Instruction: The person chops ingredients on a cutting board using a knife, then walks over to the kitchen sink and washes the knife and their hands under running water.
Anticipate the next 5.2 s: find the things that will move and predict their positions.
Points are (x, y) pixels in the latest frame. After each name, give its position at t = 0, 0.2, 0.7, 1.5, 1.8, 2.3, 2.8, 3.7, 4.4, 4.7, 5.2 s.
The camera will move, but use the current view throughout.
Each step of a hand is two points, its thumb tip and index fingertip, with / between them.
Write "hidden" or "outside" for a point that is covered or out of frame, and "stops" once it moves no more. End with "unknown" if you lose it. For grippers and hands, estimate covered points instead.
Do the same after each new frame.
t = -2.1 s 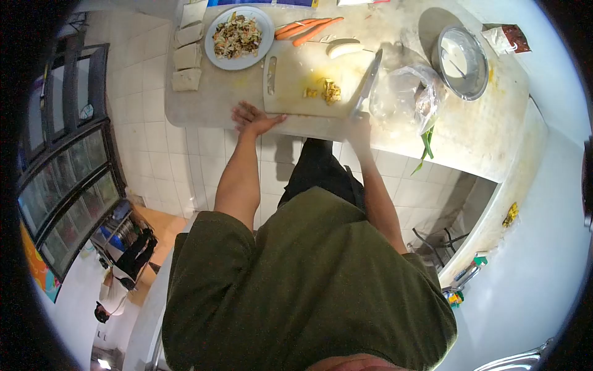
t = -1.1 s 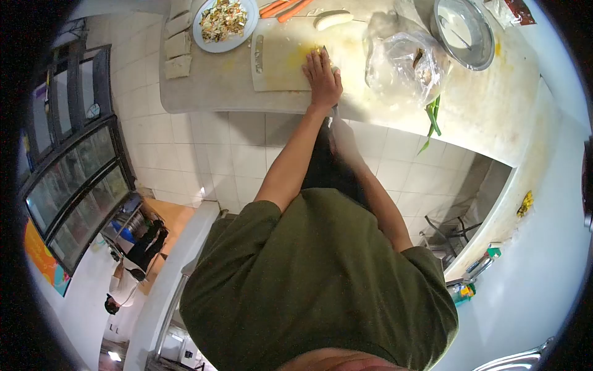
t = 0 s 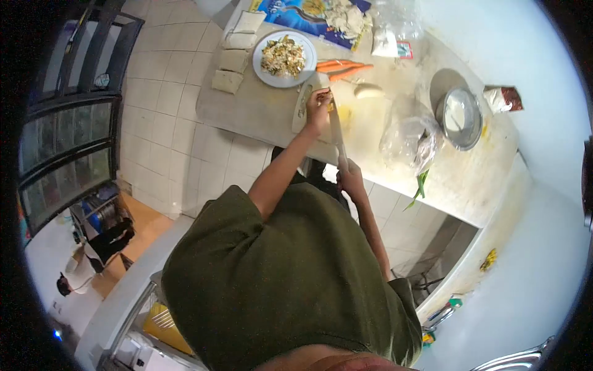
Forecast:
steel chef's knife: (339, 141) (316, 108) (289, 77) (297, 100) (330, 127) (382, 204) (369, 199) (373, 170) (354, 181) (348, 184) (349, 183)
bunch of chopped yellow pieces: (329, 100) (304, 79) (276, 54) hidden hidden hidden hidden hidden hidden hidden hidden
left hand: (329, 97)/(328, 90) (302, 68)/(304, 65) (273, 38)/(282, 41) (297, 62)/(288, 56) (289, 49)/(281, 52) (357, 142)/(366, 116) (338, 142)/(349, 138) (281, 53)/(285, 53) (332, 149)/(347, 140) (313, 130)/(325, 131) (321, 125)/(323, 124)
right hand: (341, 157)/(338, 169) (320, 128)/(321, 144) (291, 93)/(292, 111) (311, 122)/(296, 131) (341, 153)/(324, 157) (376, 224)/(364, 225) (366, 217)/(356, 220) (364, 189)/(355, 191) (345, 194)/(334, 195) (337, 195)/(327, 198) (340, 199)/(332, 203)

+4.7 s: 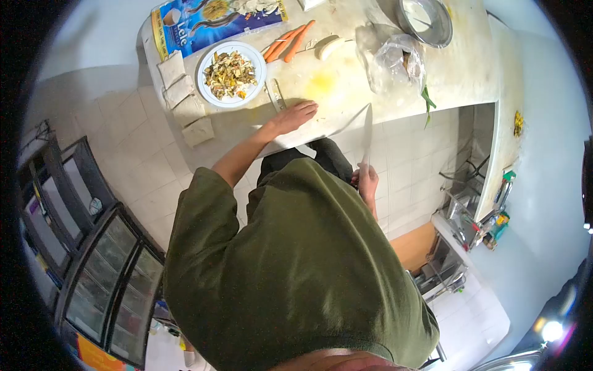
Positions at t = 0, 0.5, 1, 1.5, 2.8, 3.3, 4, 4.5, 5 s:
steel chef's knife: (367, 144) (368, 141) (367, 142) (366, 146) (404, 180) (382, 218) (416, 192) (473, 157) (481, 138)
left hand: (305, 117)/(316, 110) (309, 108)/(310, 106) (281, 80)/(281, 77) (237, 88)/(234, 84) (327, 125)/(324, 120) (398, 169)/(394, 162) (419, 158)/(414, 153) (470, 173)/(461, 174) (480, 150)/(474, 151)
right hand: (365, 160)/(357, 166) (369, 162)/(364, 167) (367, 162)/(361, 167) (364, 164)/(362, 174) (395, 192)/(397, 193) (376, 217)/(369, 219) (410, 199)/(404, 200) (465, 174)/(468, 176) (535, 238)/(536, 234)

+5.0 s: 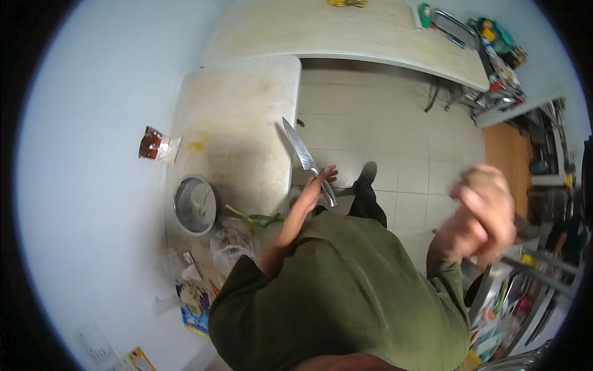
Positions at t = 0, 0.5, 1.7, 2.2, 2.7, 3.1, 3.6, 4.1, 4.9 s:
steel chef's knife: (309, 162) (330, 124) (495, 64) (499, 70) (546, 88) (556, 114) (566, 115) (569, 132) (574, 152)
left hand: (325, 169)/(333, 168) (347, 121)/(350, 122) (507, 72)/(505, 75) (515, 80)/(512, 81) (554, 100)/(553, 98) (559, 119)/(558, 119) (567, 119)/(565, 119) (565, 127)/(564, 128) (573, 152)/(571, 151)

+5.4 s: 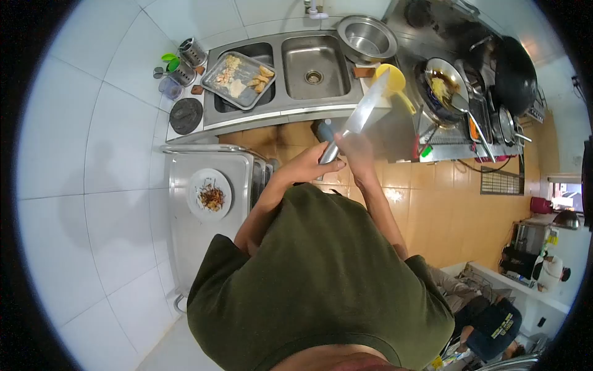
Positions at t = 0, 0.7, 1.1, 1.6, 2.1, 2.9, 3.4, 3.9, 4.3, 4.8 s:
steel chef's knife: (353, 123) (261, 99) (267, 69) (302, 38) (307, 41) (309, 49) (305, 50) (305, 53) (305, 52) (306, 56)
left hand: (343, 165)/(341, 156) (267, 123)/(270, 117) (264, 83)/(270, 84) (303, 42)/(309, 49) (305, 43)/(315, 49) (303, 49)/(313, 51) (300, 53)/(309, 53) (302, 42)/(311, 42) (300, 46)/(307, 45) (303, 49)/(311, 49)
right hand: (337, 135)/(342, 139) (284, 87)/(286, 88) (318, 45)/(312, 50) (325, 13)/(331, 5) (328, 16)/(328, 5) (325, 21)/(330, 11) (314, 37)/(324, 36) (301, 50)/(296, 49) stops

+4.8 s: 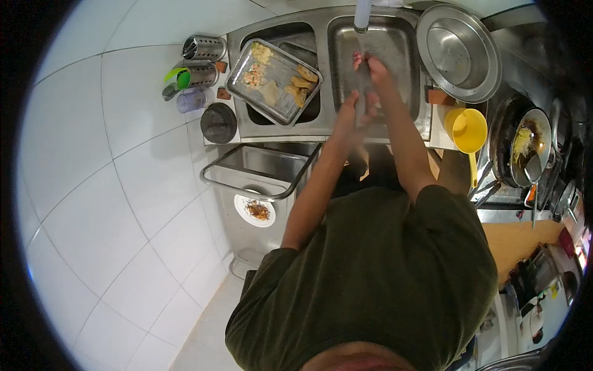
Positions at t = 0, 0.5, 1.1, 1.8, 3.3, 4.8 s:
steel chef's knife: (361, 83) (358, 84) (364, 98) (376, 83) (373, 83) (388, 88)
left hand: (356, 91)/(368, 94) (349, 92)/(364, 93) (363, 77)/(375, 87) (365, 59)/(369, 61) (372, 53)/(375, 57) (365, 58)/(368, 59)
right hand: (359, 53)/(355, 51) (350, 53)/(353, 55) (365, 44)/(360, 53) (377, 89)/(376, 100) (366, 93)/(368, 95) (382, 110)/(387, 113)

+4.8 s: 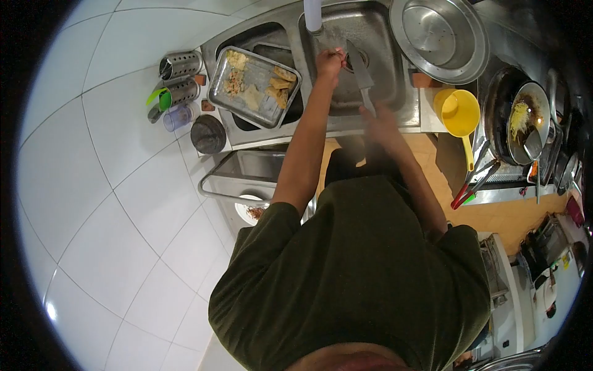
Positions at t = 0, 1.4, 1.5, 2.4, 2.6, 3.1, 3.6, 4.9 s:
steel chef's knife: (364, 82) (367, 97) (365, 91) (350, 86) (350, 81) (351, 76) (345, 85) (352, 103)
left hand: (340, 51)/(343, 51) (317, 40)/(328, 40) (328, 45)/(341, 47) (331, 43)/(344, 51) (329, 45)/(344, 45) (335, 38)/(346, 36) (338, 47)/(346, 44) (316, 56)/(334, 65)
right hand: (361, 106)/(367, 108) (368, 133)/(370, 126) (367, 123)/(368, 120) (357, 120)/(366, 96) (360, 115)/(366, 91) (364, 111)/(365, 85) (354, 127)/(357, 101) outside

